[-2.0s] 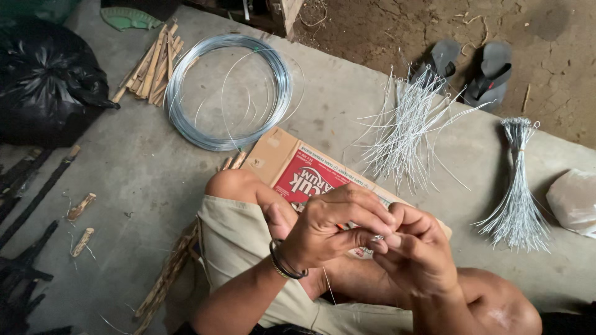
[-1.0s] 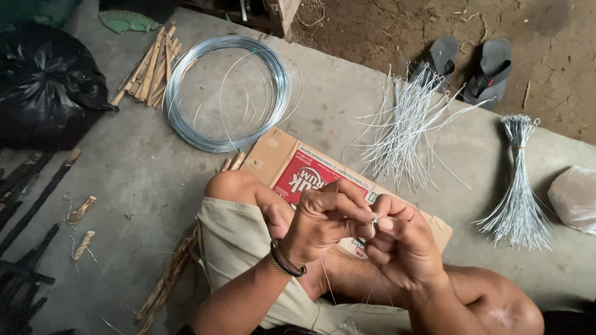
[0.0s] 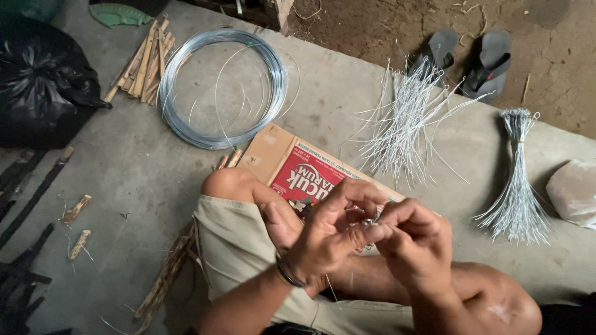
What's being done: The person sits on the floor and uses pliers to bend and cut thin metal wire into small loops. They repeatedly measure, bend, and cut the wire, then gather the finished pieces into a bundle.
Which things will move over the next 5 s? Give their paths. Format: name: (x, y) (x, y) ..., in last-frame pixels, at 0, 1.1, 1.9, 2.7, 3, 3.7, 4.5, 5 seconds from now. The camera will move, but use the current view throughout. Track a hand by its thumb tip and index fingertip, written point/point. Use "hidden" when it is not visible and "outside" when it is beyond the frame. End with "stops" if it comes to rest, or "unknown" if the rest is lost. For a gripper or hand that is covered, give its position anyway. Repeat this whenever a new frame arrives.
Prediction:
thin wire piece with twisted loop: (372, 221) (375, 214) (361, 198) (352, 209) (354, 213) (357, 203) (359, 210) (315, 173)
left hand: (381, 232)/(380, 204) (373, 222)/(371, 210) (353, 201)/(358, 199) (344, 207)/(346, 212) (350, 215)/(353, 219) (348, 205)/(348, 206) (357, 213)/(351, 215) (307, 174)/(305, 175)
right hand: (384, 229)/(385, 227) (385, 212)/(387, 215) (371, 204)/(374, 200) (356, 212)/(360, 202) (359, 216)/(363, 214) (371, 206)/(369, 204) (364, 216)/(370, 216) (416, 167)/(405, 156)

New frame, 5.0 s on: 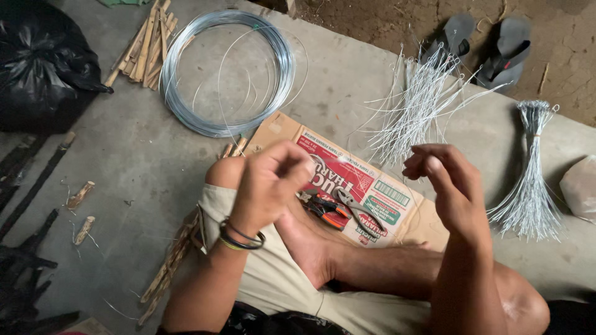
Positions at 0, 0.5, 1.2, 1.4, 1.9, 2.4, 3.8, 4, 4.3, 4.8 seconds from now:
thin wire piece with twisted loop: (319, 164) (257, 109) (294, 119) (305, 122) (325, 131) (351, 160) (378, 189) (382, 198) (392, 220) (390, 212)
gray metal pliers: (359, 211) (343, 197) (348, 203) (337, 204) (314, 205) (355, 180) (383, 193) (383, 200) (395, 210) (386, 207)
left hand: (310, 165)/(309, 166) (235, 124)/(234, 127) (277, 131)/(275, 134) (287, 132)/(285, 135) (310, 141)/(306, 143) (337, 166)/(332, 170) (357, 186)/(373, 212) (356, 197)/(370, 225) (368, 219)/(367, 238) (369, 213)/(370, 235)
right hand: (425, 158)/(413, 145) (355, 215)/(360, 205) (351, 210)/(355, 206) (336, 213)/(336, 202) (319, 220)/(317, 203) (337, 193)/(335, 189) (358, 198)/(366, 181) (359, 199)/(365, 183) (366, 192)/(376, 186) (355, 200)/(368, 181)

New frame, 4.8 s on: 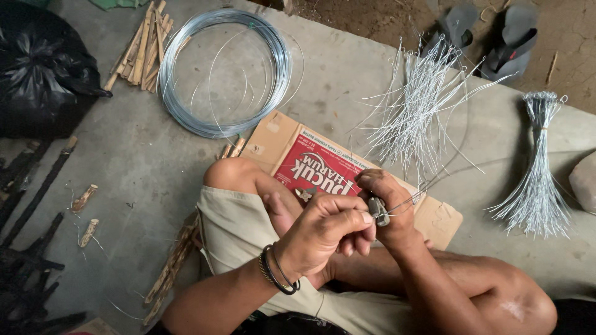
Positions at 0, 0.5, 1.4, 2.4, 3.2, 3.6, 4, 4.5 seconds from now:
thin wire piece with twisted loop: (389, 211) (388, 205) (378, 183) (381, 184) (385, 190) (387, 197) (379, 190) (364, 176)
gray metal pliers: (378, 210) (376, 207) (370, 194) (375, 194) (377, 196) (374, 201) (370, 201) (361, 192)
left hand: (367, 213)/(368, 235) (368, 214)/(368, 227) (361, 201)/(352, 197) (365, 200)/(353, 204) (365, 200)/(364, 210) (366, 205)/(370, 220) (364, 208)/(363, 213) (348, 194)/(343, 193)

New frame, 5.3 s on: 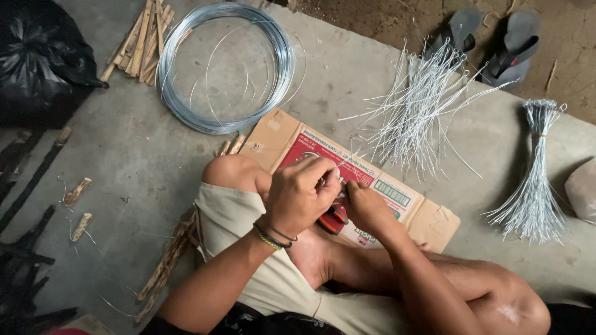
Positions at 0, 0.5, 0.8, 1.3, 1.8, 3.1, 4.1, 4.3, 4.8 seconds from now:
thin wire piece with twisted loop: (346, 160) (360, 196) (364, 207) (364, 190) (363, 188) (278, 209) (315, 151) (318, 147) (322, 143)
gray metal pliers: (346, 193) (389, 208) stops
orange and black wire cutters: (332, 217) (332, 217) (332, 217) (332, 217) (332, 217) (332, 217) (332, 217) (318, 203) (320, 190)
left hand: (335, 170)/(331, 170) (341, 188)/(335, 192) (355, 210)/(352, 214) (354, 188)/(360, 173) (374, 183)/(371, 181) (160, 187)/(173, 191) (297, 164)/(302, 159) (294, 159)/(300, 154) (301, 161)/(309, 155)
right hand: (341, 200)/(349, 189) (376, 208)/(393, 202) (371, 204)/(375, 189) (370, 199)/(365, 189) (366, 197)/(361, 190) (307, 219)/(301, 212) (330, 186)/(341, 174) (321, 216)/(318, 186) (321, 198)/(317, 192)

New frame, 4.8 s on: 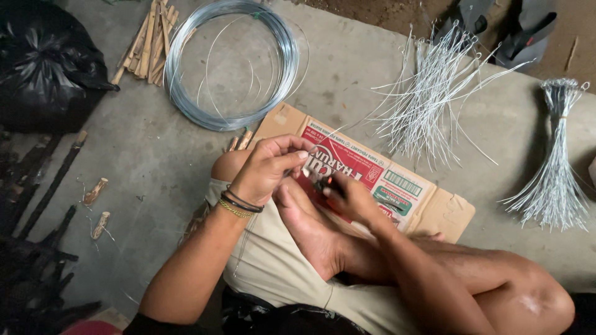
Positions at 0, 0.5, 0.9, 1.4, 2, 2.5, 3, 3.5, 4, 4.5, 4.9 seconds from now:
thin wire piece with twisted loop: (326, 136) (324, 138) (327, 142) (331, 151) (331, 153) (338, 158) (330, 164) (402, 170) hidden hidden hidden
gray metal pliers: (389, 202) (389, 202) (389, 202) (389, 202) (389, 202) (389, 202) (389, 202) (389, 202) (389, 202) (389, 202) (354, 179)
orange and black wire cutters: (326, 184) (346, 172) (340, 170) (342, 171) (345, 175) (344, 178) (337, 176) (331, 181) (325, 185) (321, 189) (325, 192)
short thin wire strand: hidden hidden hidden hidden hidden hidden hidden hidden hidden (336, 151) (333, 128)
left hand: (304, 155)/(313, 150) (304, 153)/(312, 147) (309, 156)/(317, 151) (317, 159)/(322, 156) (319, 161)/(325, 158) (325, 166)/(329, 165) (327, 162)/(331, 158) (386, 192)/(397, 185) (379, 119)/(435, 112) (334, 155)/(332, 155) (332, 132)/(329, 130)
right hand: (330, 193)/(326, 186) (342, 194)/(322, 176) (327, 184)/(327, 164) (330, 182)/(332, 161) (330, 192)/(331, 175) (324, 191)/(328, 179) (325, 186)/(330, 171) (321, 197)/(322, 175) (318, 201)/(325, 182) (324, 191)/(327, 179) (354, 180)/(358, 159)

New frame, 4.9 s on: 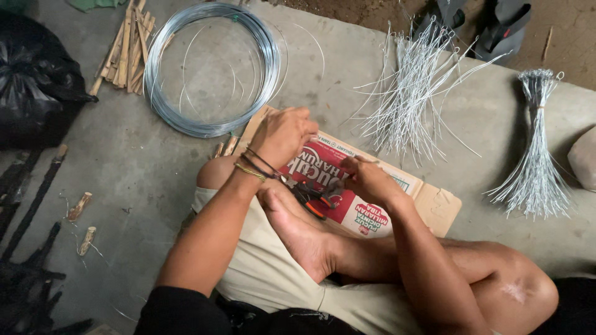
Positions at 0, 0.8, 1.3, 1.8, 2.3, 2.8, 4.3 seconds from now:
gray metal pliers: (337, 182) (354, 161) stops
short thin wire strand: (315, 133) (329, 158) (224, 95) (195, 137) (227, 123) (328, 144) (388, 164)
curved thin wire offcut: (319, 47) (319, 47) (319, 47) (319, 47) (289, 57) (364, 157) (386, 163)
left hand: (314, 137)/(311, 136) (322, 174)/(326, 144) (222, 95)/(220, 93) (191, 136)/(194, 132) (223, 130)/(223, 114) (327, 148)/(325, 131) (388, 170)/(376, 170)
right hand: (340, 183)/(343, 162) (341, 165)/(336, 157) (323, 162)/(318, 146) (303, 58)/(322, 25) (295, 62)/(290, 57) (387, 160)/(382, 146) (388, 176)/(395, 165)

